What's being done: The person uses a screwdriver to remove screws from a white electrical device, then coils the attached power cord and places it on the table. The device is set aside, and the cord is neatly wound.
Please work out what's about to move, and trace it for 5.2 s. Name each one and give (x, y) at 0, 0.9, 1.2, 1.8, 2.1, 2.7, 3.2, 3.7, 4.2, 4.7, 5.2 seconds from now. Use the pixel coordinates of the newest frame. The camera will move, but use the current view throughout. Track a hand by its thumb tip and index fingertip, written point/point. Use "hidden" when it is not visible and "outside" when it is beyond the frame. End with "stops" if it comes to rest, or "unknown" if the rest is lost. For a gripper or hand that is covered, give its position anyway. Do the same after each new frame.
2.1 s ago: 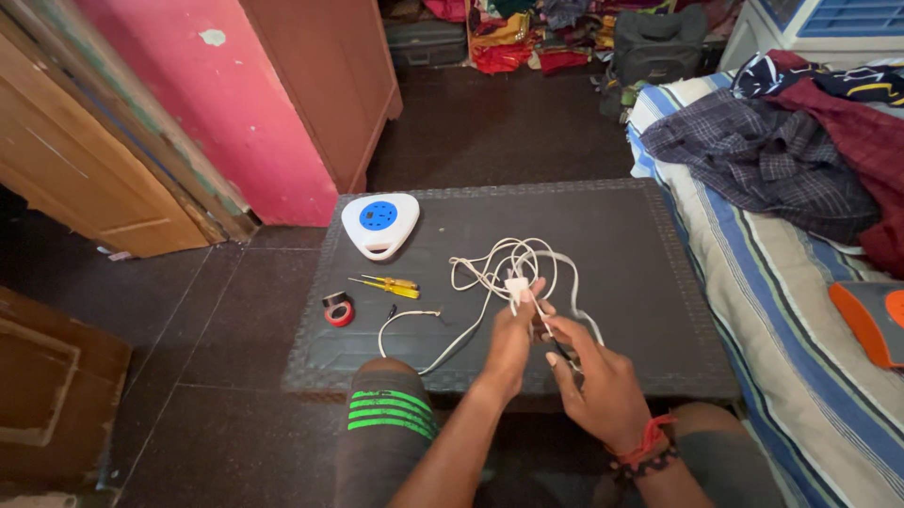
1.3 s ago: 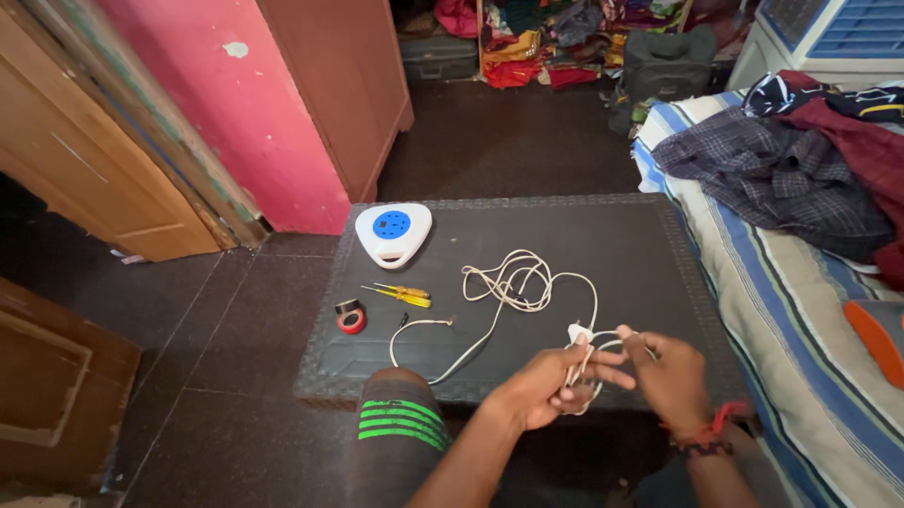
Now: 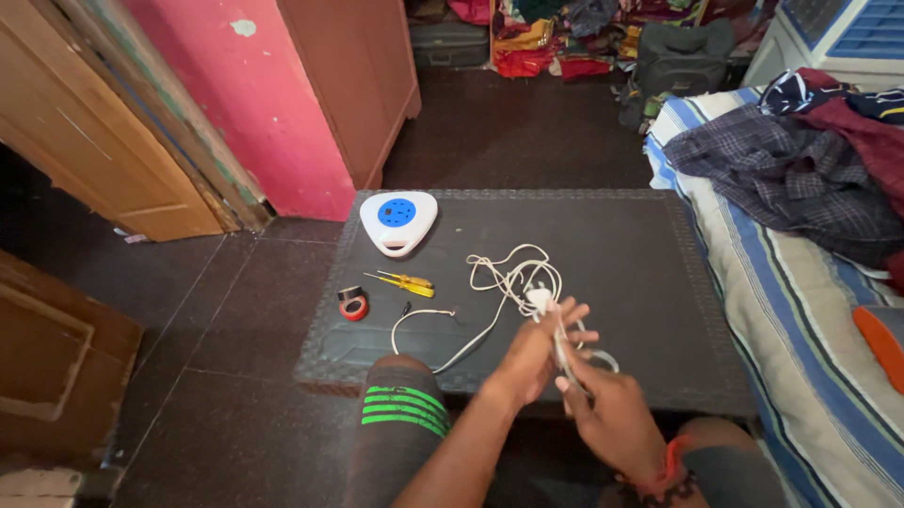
white power cord with plug: (535, 301) (545, 313) (536, 305) (557, 332) (555, 323) (518, 336) (538, 317) (541, 336) (549, 318) (557, 331) (537, 325)
left hand: (548, 302)/(570, 298) (578, 334)/(595, 356) (532, 299)/(556, 293) (568, 327)/(597, 360) (555, 302)/(581, 314) (448, 260)/(459, 277) (445, 267)/(462, 282) (479, 286)/(499, 299) (581, 357)/(568, 331) (581, 355)/(568, 355) (530, 288)/(530, 305)
right hand: (564, 381)/(556, 335) (604, 339)/(604, 347) (565, 373)/(542, 352) (612, 343)/(631, 351) (568, 371)/(561, 337) (591, 391)/(583, 395) (635, 346)/(627, 335) (567, 355)/(561, 342) (596, 349)/(588, 328) (630, 334)/(638, 322) (618, 336)/(627, 329)

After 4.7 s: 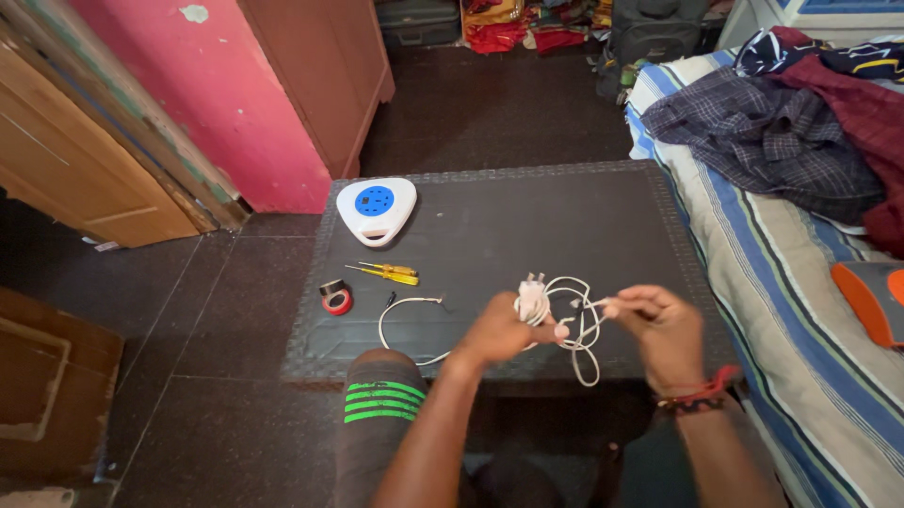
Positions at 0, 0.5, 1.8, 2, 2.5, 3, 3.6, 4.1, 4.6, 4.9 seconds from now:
white power cord with plug: (538, 308) (517, 303) (578, 227) (590, 256) (541, 308) (500, 311) (531, 317) (549, 299) (535, 315) (558, 307)
left hand: (564, 330)/(551, 331) (509, 266)/(509, 284) (487, 267)/(484, 279) (488, 267)/(479, 274) (496, 254)/(496, 292) (408, 243)/(455, 239) (504, 257)/(564, 315) (496, 263)/(536, 276) (500, 257)/(529, 298) (560, 300)/(580, 326)
right hand: (612, 305)/(620, 292) (600, 309)/(608, 301) (608, 241)/(629, 217) (617, 247)/(635, 223) (556, 319)/(549, 284) (561, 331)/(554, 343) (584, 293)/(609, 310) (533, 354)/(512, 330) (580, 315)/(587, 321) (573, 291)/(567, 291)

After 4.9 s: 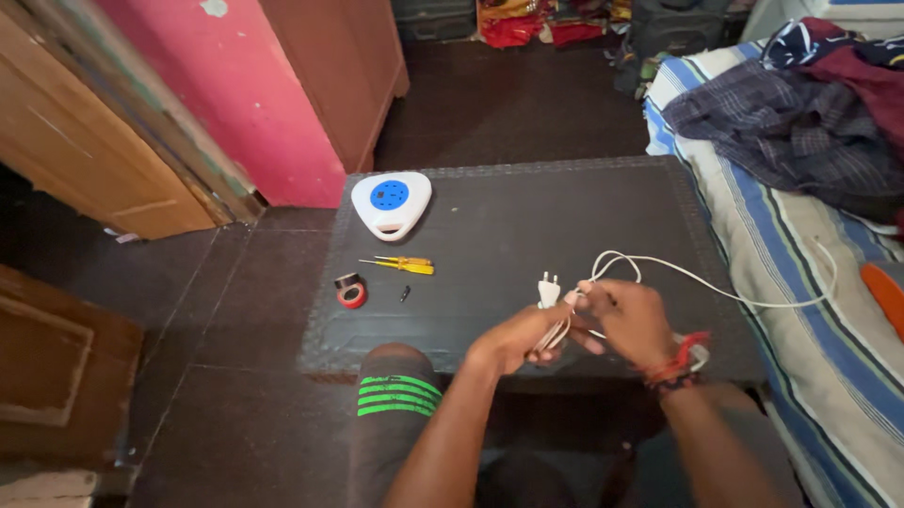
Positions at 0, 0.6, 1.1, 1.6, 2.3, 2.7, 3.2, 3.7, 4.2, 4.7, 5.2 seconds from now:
white power cord with plug: (572, 303) (541, 311) (504, 320) (559, 291) (537, 314) (567, 309) (538, 300) (557, 296) (552, 291) (520, 291) (579, 321)
left hand: (574, 296)/(594, 323) (439, 241)/(454, 268) (394, 237)/(411, 264) (431, 239)/(438, 275) (500, 250)/(490, 286) (572, 314)/(557, 341) (523, 263)/(550, 293) (538, 277)/(521, 308) (543, 271)/(553, 299) (501, 241)/(515, 259) (578, 292)/(608, 331)
right hand: (587, 287)/(581, 288) (584, 329)/(575, 305) (563, 347)/(566, 320) (614, 272)/(636, 255) (553, 315)/(565, 326) (571, 307)/(586, 307) (533, 326)/(522, 313) (575, 326)/(588, 336) (552, 314)/(545, 287) (565, 328)/(554, 339) (592, 279)/(602, 303)

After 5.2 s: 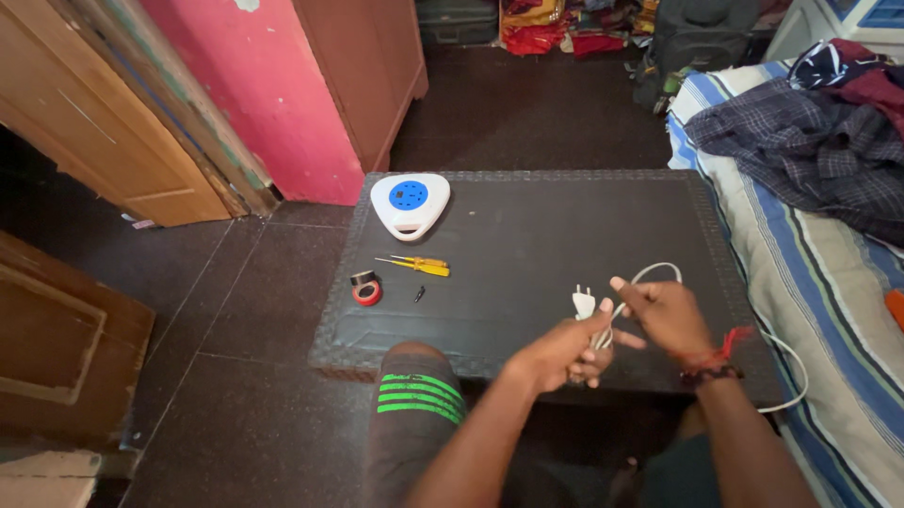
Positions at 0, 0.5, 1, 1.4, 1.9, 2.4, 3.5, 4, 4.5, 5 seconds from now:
white power cord with plug: (603, 332) (518, 296) (588, 326) (524, 289) (582, 317) (523, 294) (535, 287) (585, 315) (598, 349) (580, 318)
left hand: (606, 303)/(635, 344) (508, 253)/(522, 255) (598, 292)/(629, 341) (518, 247)/(541, 253) (555, 262)/(607, 319) (517, 245)/(550, 247) (514, 241)/(528, 263) (584, 288)/(581, 308) (588, 343)/(576, 317) (562, 310)/(562, 313)
right hand: (616, 289)/(625, 314) (569, 359)/(552, 365) (616, 292)/(627, 312) (574, 360)/(567, 368) (652, 275)/(654, 290) (550, 368)/(523, 343) (573, 313)/(558, 324) (608, 316)/(587, 308) (609, 341)/(599, 336) (628, 308)/(614, 300)

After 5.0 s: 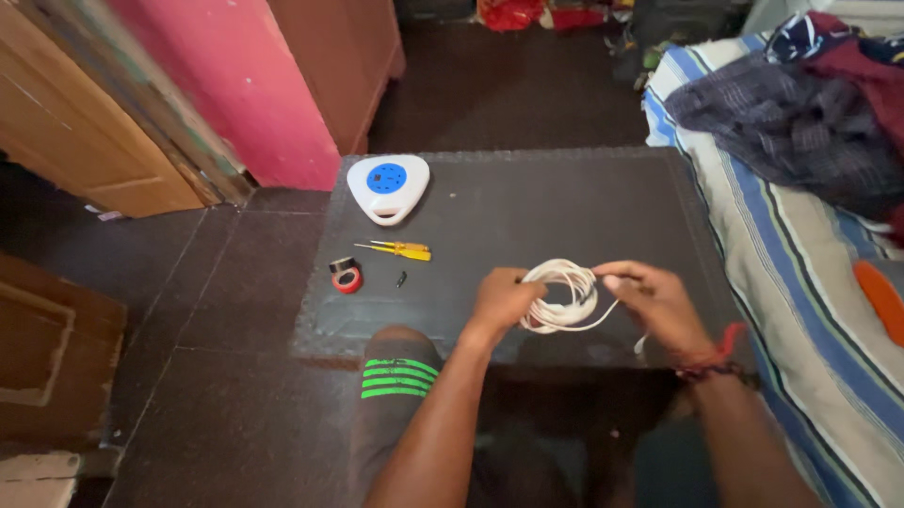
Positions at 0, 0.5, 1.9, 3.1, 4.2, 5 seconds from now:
white power cord with plug: (561, 296) (547, 274) (579, 320) (569, 286) (576, 315) (597, 329)
left hand: (543, 289)/(544, 292) (532, 266)/(537, 270) (580, 296)/(569, 270) (564, 275)/(561, 274) (581, 302)/(572, 296) (591, 309)/(597, 325)
right hand: (608, 286)/(595, 278) (612, 321)/(620, 337) (591, 321)/(577, 325) (660, 257)/(654, 255) (614, 295)/(610, 278) (623, 274)/(645, 244)

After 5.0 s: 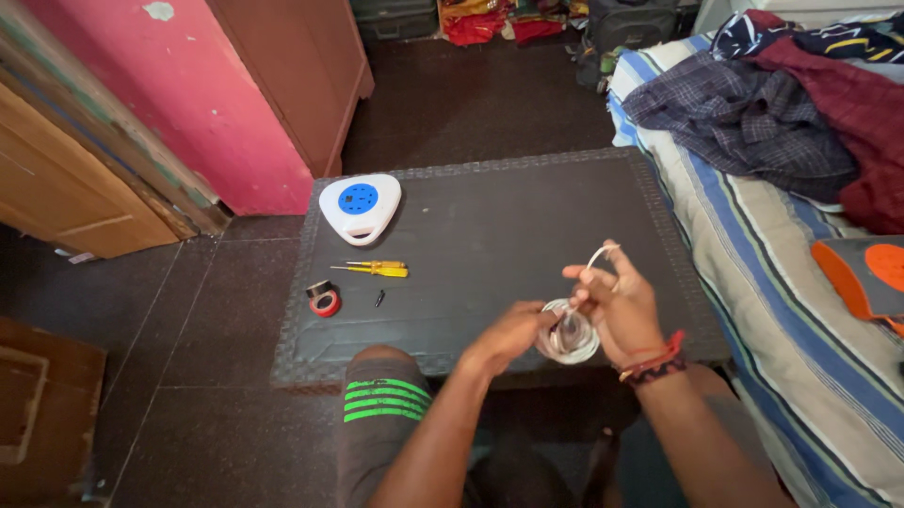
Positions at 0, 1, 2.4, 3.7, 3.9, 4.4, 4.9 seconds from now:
white power cord with plug: (569, 330) (575, 312) (550, 314) (556, 319) (558, 323) (555, 323) (564, 315)
left hand: (561, 311)/(569, 326) (570, 294)/(569, 305) (556, 296)/(544, 306) (553, 314)/(548, 317) (554, 320)/(550, 313) (546, 311)/(544, 286) (567, 313)/(563, 278)
right hand: (587, 275)/(608, 243) (657, 265)/(683, 238) (550, 320)/(545, 281) (585, 282)/(581, 298) (578, 289)/(580, 304) (574, 286)/(569, 301) (588, 281)/(577, 284)

